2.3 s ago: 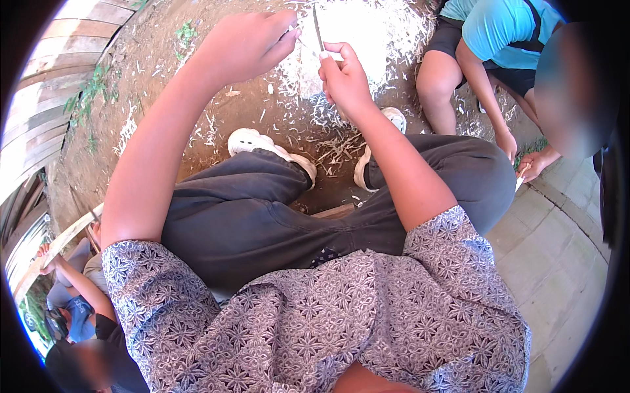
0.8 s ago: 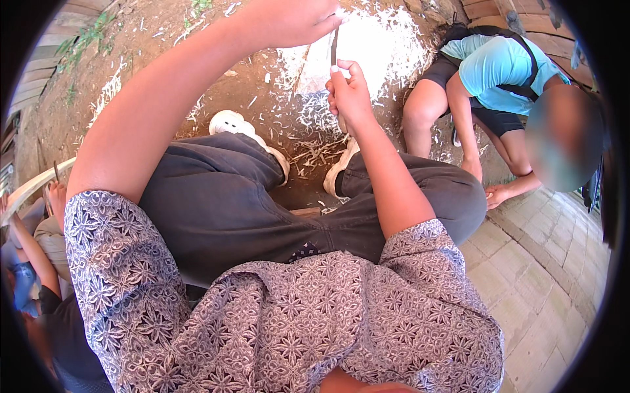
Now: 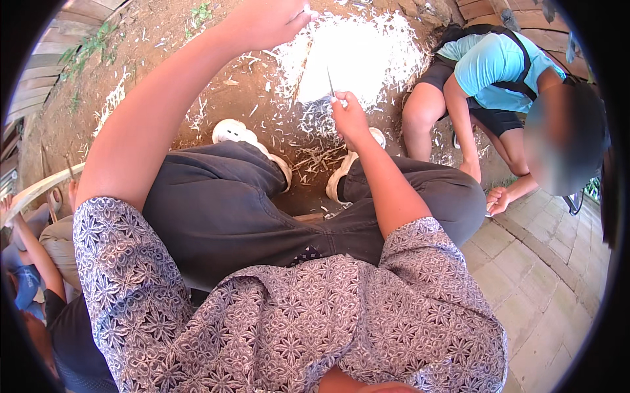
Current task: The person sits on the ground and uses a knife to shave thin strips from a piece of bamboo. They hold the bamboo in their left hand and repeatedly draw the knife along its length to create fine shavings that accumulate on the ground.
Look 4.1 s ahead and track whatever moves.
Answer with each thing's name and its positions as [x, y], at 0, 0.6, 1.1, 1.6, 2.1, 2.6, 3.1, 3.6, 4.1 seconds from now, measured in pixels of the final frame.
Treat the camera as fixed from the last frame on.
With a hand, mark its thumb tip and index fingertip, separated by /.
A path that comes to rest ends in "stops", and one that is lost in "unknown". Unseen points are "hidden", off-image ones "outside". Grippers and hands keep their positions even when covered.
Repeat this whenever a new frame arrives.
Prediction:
curved knife with wooden handle: [332, 90] [333, 65] [327, 69] [328, 62] [342, 94] [345, 64] [350, 67] [336, 59] [328, 62]
thin pale bamboo strip: [319, 49] [328, 48] [318, 47] [318, 43] [319, 46] [338, 63] [331, 55] [321, 44] [325, 29]
left hand: [309, 15]/[289, 20] [323, 24]/[296, 28] [311, 21]/[287, 24] [313, 20]/[293, 22] [311, 20]/[292, 21] [333, 51]/[318, 47] [323, 42]/[310, 40] [309, 28]/[297, 28] [321, 10]/[315, 6]
right hand: [331, 96]/[334, 96] [331, 76]/[332, 74] [325, 80]/[327, 77] [326, 69]/[324, 67] [336, 89]/[339, 89] [328, 68]/[327, 72] [333, 71]/[334, 76] [319, 67]/[320, 67] [319, 60]/[320, 64]

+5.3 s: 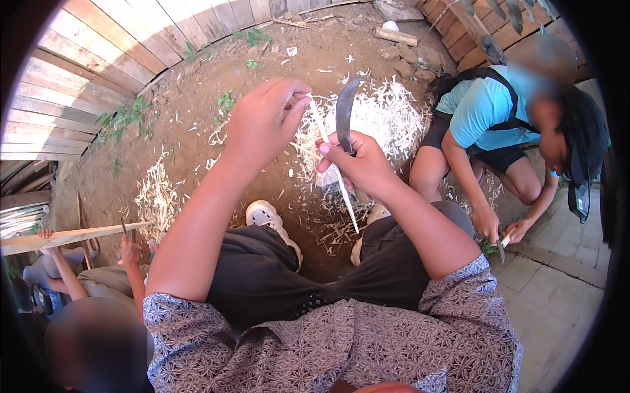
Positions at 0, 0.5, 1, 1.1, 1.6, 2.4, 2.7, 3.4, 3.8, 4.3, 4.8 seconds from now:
curved knife with wooden handle: [344, 133] [355, 133] [348, 126] [358, 120] [349, 118] [363, 116] [397, 98] [357, 96] [388, 81] [355, 92] [355, 96]
thin pale bamboo strip: [334, 162] [336, 162] [327, 144] [311, 137] [280, 188] [315, 160] [303, 146] [303, 150] [300, 152] [298, 157] [301, 163]
left hand: [308, 103]/[303, 92] [320, 111]/[320, 112] [326, 119]/[326, 121] [316, 115]/[314, 116] [326, 124]/[319, 121] [328, 117]/[343, 130] [316, 104]/[329, 114] [326, 109]/[335, 123] [321, 112]/[330, 126] [325, 104]/[333, 117] [323, 109]/[336, 125]
right hand: [321, 146]/[319, 149] [335, 141]/[326, 146] [334, 136]/[326, 137] [340, 129]/[336, 128] [339, 128]/[340, 130] [358, 111]/[335, 125] [388, 92]/[361, 109] [358, 105]/[367, 96] [389, 90]/[392, 90] [356, 104]/[364, 97] [358, 109]/[362, 105]

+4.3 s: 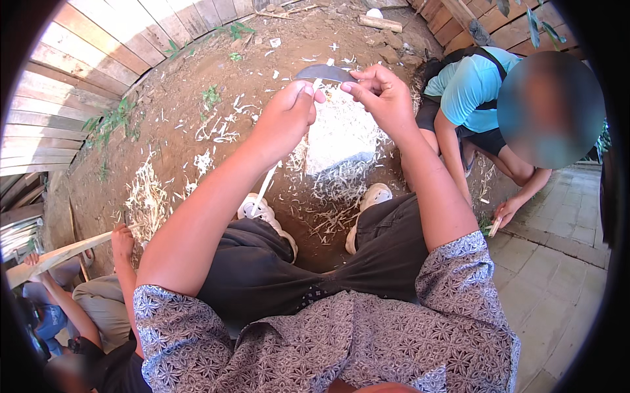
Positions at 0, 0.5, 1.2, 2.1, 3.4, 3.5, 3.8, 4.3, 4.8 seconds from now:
curved knife with wooden handle: [343, 76] [342, 79] [371, 59] [394, 50] [346, 67] [367, 57] [359, 64] [395, 59] [378, 76]
thin pale bamboo strip: [286, 142] [290, 149] [294, 143] [290, 148] [290, 140] [294, 141] [289, 139] [299, 146] [293, 112]
left hand: [312, 87]/[321, 101] [310, 92]/[324, 108] [310, 95]/[325, 109] [316, 98]/[327, 117] [318, 99]/[324, 107] [320, 100]/[326, 109] [311, 97]/[317, 104] [330, 111]/[335, 118] [309, 115]/[310, 113]
right hand: [344, 87]/[351, 81] [346, 91]/[350, 88] [370, 72]/[374, 70] [398, 60]/[398, 63] [359, 74]/[365, 76] [366, 68]/[372, 72] [359, 78]/[363, 77] [391, 63]/[391, 65] [359, 73]/[358, 89]

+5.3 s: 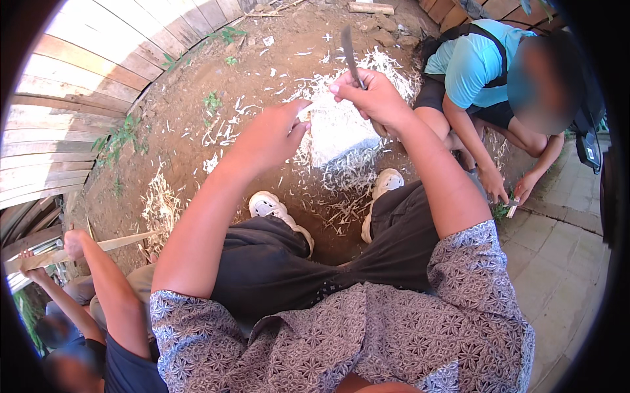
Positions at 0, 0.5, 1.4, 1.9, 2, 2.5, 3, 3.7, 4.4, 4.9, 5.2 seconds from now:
curved knife with wooden handle: [354, 75] [370, 116] [326, 132] [317, 121] [326, 132] [334, 135] [333, 136] [313, 119] [338, 129] [328, 122] [339, 138]
thin pale bamboo strip: [305, 108] [297, 102] [319, 128] [313, 124] [316, 124] [320, 123] [318, 126] [313, 127] [316, 122] stops
left hand: [303, 124]/[307, 110] [295, 103]/[290, 100] [312, 123]/[300, 115] [308, 118]/[294, 115] [308, 118]/[294, 115] [315, 118]/[298, 115] [311, 116]/[297, 115] [305, 114]/[293, 113] [304, 112]/[291, 113] stops
right hand: [331, 89]/[334, 91] [358, 124]/[361, 126] [331, 147]/[322, 122] [326, 135]/[321, 122] [332, 144]/[328, 133] [342, 144]/[338, 132] [340, 141]/[335, 129] [321, 133]/[316, 120] [344, 138]/[340, 127] [334, 135]/[330, 122] [345, 144]/[339, 134]

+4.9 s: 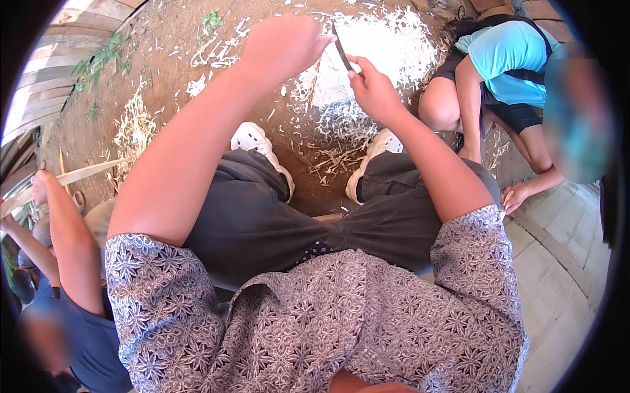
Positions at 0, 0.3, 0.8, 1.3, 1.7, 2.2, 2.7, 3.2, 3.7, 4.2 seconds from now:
curved knife with wooden handle: [345, 61] [352, 82] [360, 78] [344, 69] [354, 68] [351, 64] [346, 57] [357, 63] [342, 52] [330, 59]
thin pale bamboo strip: [338, 54] [340, 54] [340, 48] [335, 52] [324, 41] [332, 45] [336, 50] [336, 52] [338, 62] [331, 58]
left hand: [327, 38]/[308, 38] [331, 36]/[308, 38] [333, 33]/[306, 37] [333, 34]/[304, 36] [317, 35]/[297, 28] [326, 39]/[307, 32] [331, 42]/[310, 34] [331, 44]/[310, 36] [336, 60]/[312, 50] [327, 47]/[309, 37]
right hand: [349, 76]/[347, 61] [357, 90]/[353, 78] [364, 88]/[361, 77] [350, 82]/[342, 66] [359, 85]/[355, 71] [357, 80]/[351, 66] [351, 74]/[346, 58] [352, 76]/[355, 67] [340, 65]/[342, 70] [336, 77]/[337, 85]

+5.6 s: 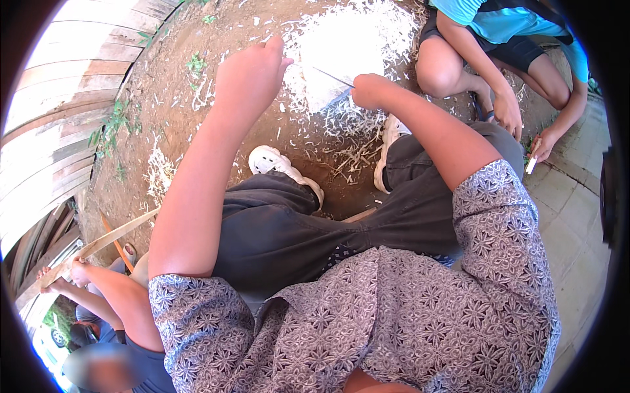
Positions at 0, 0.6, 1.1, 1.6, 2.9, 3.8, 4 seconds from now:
curved knife with wooden handle: [344, 83] [331, 68] [346, 56] [308, 70] [356, 77] [349, 79] [354, 62]
thin pale bamboo strip: [301, 68] [306, 67] [302, 77] [300, 70] [304, 62] [304, 66] [298, 51]
left hand: [290, 59]/[271, 57] [289, 62]/[269, 58] [290, 73]/[270, 70] [289, 63]/[270, 59] [290, 55]/[271, 52] [288, 54]/[268, 51] [288, 50]/[267, 51]
right hand: [354, 94]/[363, 97] [329, 74]/[336, 70] [352, 64]/[355, 60] [312, 82]/[314, 70] [355, 81]/[354, 74] [355, 83]/[354, 75] [358, 70]/[358, 61]

